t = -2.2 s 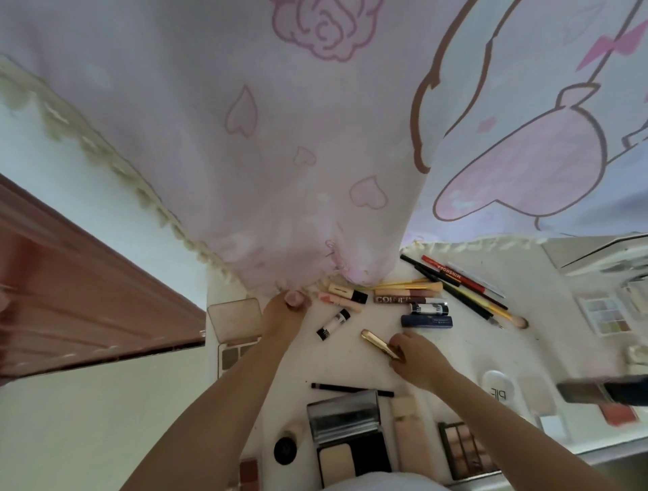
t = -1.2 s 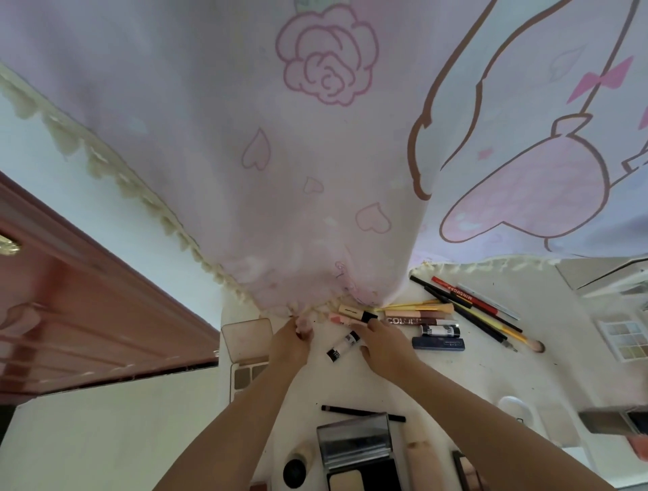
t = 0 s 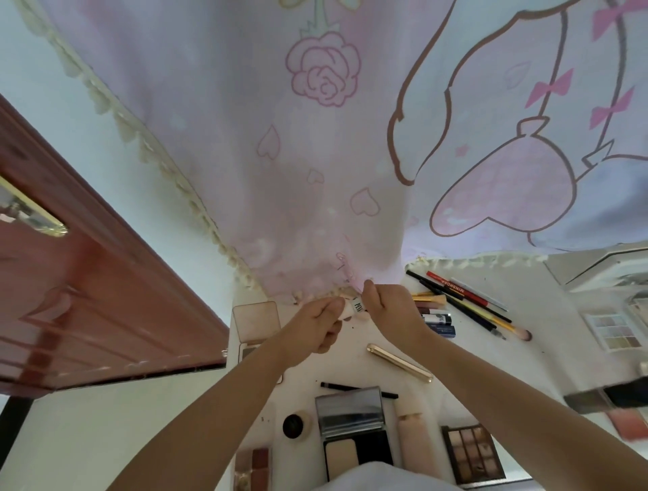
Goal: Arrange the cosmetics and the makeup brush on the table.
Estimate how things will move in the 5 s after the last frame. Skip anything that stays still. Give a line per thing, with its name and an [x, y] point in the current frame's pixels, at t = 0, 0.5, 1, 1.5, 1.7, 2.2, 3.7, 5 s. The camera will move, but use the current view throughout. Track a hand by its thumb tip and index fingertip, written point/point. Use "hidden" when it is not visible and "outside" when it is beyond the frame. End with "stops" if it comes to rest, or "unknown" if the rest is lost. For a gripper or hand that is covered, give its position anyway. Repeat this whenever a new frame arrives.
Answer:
small white tube with black cap: [352, 308] [365, 312] [357, 311] [349, 310] [352, 319] [313, 333] hidden hidden
gold mascara tube: [399, 362] [399, 362] [399, 362] [399, 362] [399, 362] [392, 361] [403, 270] hidden
left hand: [342, 295]/[346, 319] [360, 304]/[361, 321] [349, 304]/[356, 321] [342, 303]/[348, 322] [345, 323]/[352, 330] [319, 339]/[317, 333] [395, 270]/[389, 261] outside
right hand: [363, 277]/[373, 310] [376, 299]/[377, 303] [368, 301]/[357, 285] [357, 292]/[361, 307] [369, 316]/[351, 298] [388, 356]/[387, 342] [419, 230]/[424, 249] unknown

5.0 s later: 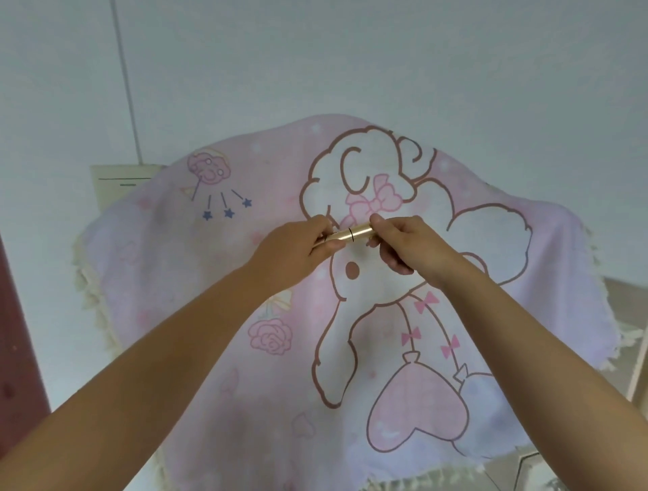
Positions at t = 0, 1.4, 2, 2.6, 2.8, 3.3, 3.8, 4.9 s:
gold mascara tube: [344, 235] [393, 393] outside outside outside outside stops
slim silver-white makeup pen: outside outside outside outside outside outside outside [350, 440]
left hand: [343, 236]/[331, 238] [389, 391]/[379, 402] outside outside outside outside outside [352, 430]/[361, 433]
right hand: [369, 213]/[366, 244] [416, 385]/[410, 394] outside outside outside outside outside [380, 418]/[379, 434]

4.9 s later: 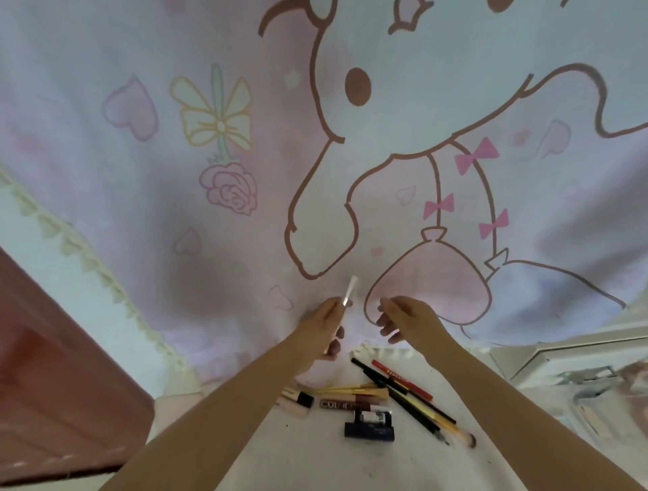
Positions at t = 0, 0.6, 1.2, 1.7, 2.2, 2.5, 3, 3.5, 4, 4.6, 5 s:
slim silver-white makeup pen: [340, 314] [369, 322] [370, 301] [374, 321] [392, 332] [395, 339] [394, 349] [392, 355] [394, 367] [463, 406] [460, 400]
left hand: [343, 305]/[354, 309] [358, 316]/[344, 340] [355, 306]/[343, 312] [356, 320]/[342, 335] [374, 330]/[368, 345] [377, 335]/[373, 351] [374, 345]/[375, 363] [358, 358]/[374, 357] [378, 385]/[377, 372] [378, 418]/[371, 413] [361, 424]/[360, 411]
right hand: [377, 298]/[375, 313] [377, 288]/[399, 320] [396, 280]/[388, 286] [389, 304]/[389, 320] [417, 327]/[410, 318] [415, 329]/[410, 335] [423, 354]/[413, 343] [422, 356]/[412, 343] [399, 368]/[394, 370] [465, 409]/[473, 393] [471, 406]/[464, 401]

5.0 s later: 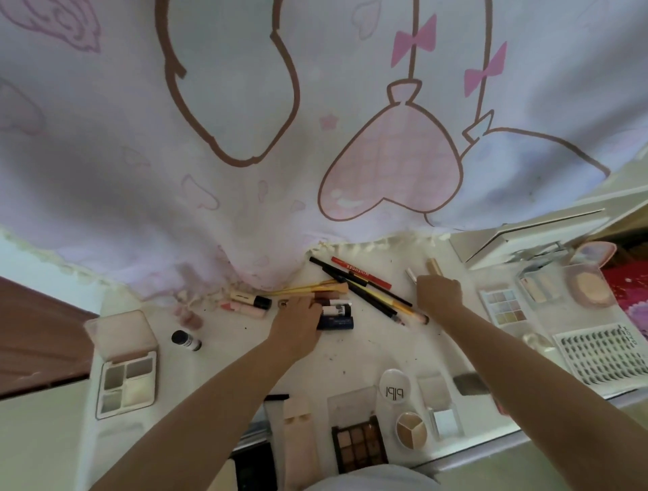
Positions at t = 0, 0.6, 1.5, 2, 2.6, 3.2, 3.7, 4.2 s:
slim silver-white makeup pen: [417, 285] [422, 292] [429, 301] stops
red eyeliner pen: [361, 273] [361, 273] [330, 245] [197, 185] [302, 210] [334, 226] [377, 276] [437, 293]
left hand: [321, 318]/[320, 306] [317, 316]/[318, 303] [318, 244]/[295, 252] [212, 167]/[177, 191] [290, 205]/[264, 223] [312, 232]/[320, 208] [344, 290]/[346, 272] [324, 302]/[325, 293]
right hand: [427, 290]/[421, 286] [381, 273]/[382, 269] [337, 246]/[348, 249] [415, 186]/[424, 198] [345, 202]/[332, 200] [358, 217]/[357, 210] [385, 257]/[378, 267] [429, 277]/[429, 280]

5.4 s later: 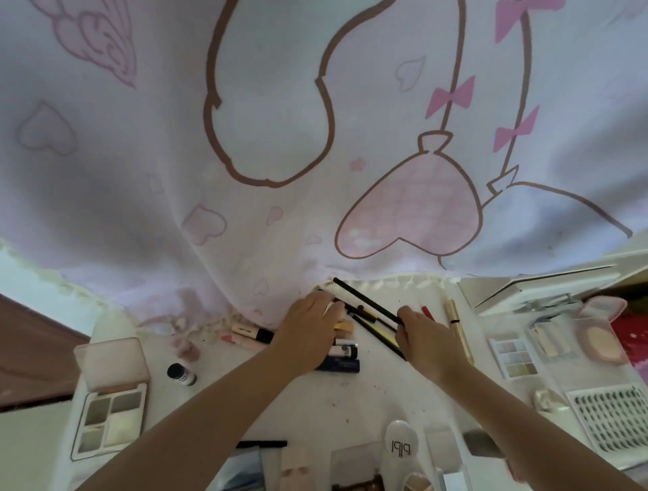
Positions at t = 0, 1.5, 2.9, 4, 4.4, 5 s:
black eyebrow pencil with sharpened tip: [376, 334] [307, 304] [458, 354] [479, 387] stops
black eyeliner pen: [367, 301] [367, 301] [367, 301] [344, 299] [350, 293] [355, 312]
left hand: [327, 341]/[337, 309] [321, 288]/[290, 300] [349, 346]/[350, 330] [320, 358]/[307, 324] [321, 342]/[313, 306] [340, 303]/[322, 297]
right hand: [397, 316]/[399, 320] [387, 286]/[375, 278] [435, 294]/[434, 310] [363, 312]/[354, 305] [369, 302]/[362, 286] [362, 304]/[370, 310]

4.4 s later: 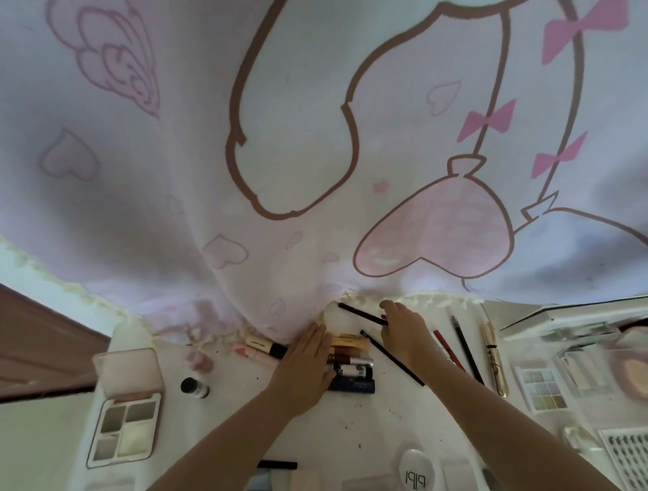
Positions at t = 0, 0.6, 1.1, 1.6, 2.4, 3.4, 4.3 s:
black eyeliner pen: [369, 316] [371, 339] [332, 326] [377, 341] [447, 363] hidden [478, 372]
left hand: [335, 361]/[329, 322] [357, 327]/[338, 318] [332, 326]/[307, 325] [351, 332]/[339, 337] [384, 382]/[384, 354] [320, 383]/[319, 359] [342, 389]/[339, 382]
right hand: [387, 320]/[379, 302] [381, 331]/[389, 336] [408, 309]/[393, 305] [399, 327]/[384, 308] [440, 340]/[435, 347] [441, 333]/[444, 334] [367, 388]/[362, 382]

